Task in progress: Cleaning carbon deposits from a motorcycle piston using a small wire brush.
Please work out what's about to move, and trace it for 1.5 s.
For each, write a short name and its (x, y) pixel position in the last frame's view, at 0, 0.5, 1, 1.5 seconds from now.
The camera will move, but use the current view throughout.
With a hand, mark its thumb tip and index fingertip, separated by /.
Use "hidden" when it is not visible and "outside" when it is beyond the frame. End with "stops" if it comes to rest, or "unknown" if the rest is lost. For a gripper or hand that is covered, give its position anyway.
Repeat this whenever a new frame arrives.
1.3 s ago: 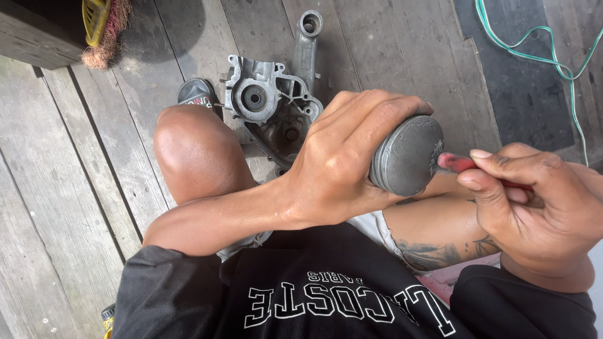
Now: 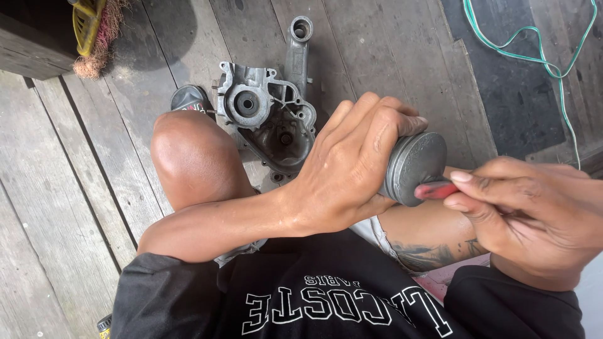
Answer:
grey metal piston: (414, 168) (416, 163) (408, 162) (401, 156)
small red-handled wire brush: (441, 190) (445, 207) (440, 197) (461, 166)
left hand: (419, 178)/(417, 124) (417, 188)/(417, 127) (405, 189)/(407, 125) (409, 192)/(398, 122)
right hand: (443, 193)/(465, 186) (453, 208)/(456, 187) (449, 202)/(464, 191) (464, 164)/(480, 157)

